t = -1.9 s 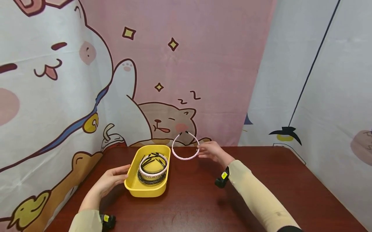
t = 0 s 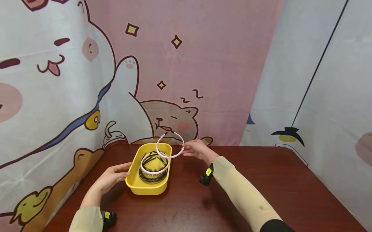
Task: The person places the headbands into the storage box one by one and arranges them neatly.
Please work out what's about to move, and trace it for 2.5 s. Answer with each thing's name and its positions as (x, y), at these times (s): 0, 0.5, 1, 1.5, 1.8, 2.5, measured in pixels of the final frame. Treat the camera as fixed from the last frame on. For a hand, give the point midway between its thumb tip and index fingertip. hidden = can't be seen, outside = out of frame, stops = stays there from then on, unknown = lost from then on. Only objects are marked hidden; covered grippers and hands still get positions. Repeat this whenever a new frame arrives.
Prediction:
pink headband: (170, 146) (166, 147) (161, 150) (156, 153) (155, 154) (154, 158)
right hand: (186, 146) (182, 147) (177, 149) (172, 152) (171, 153) (169, 156)

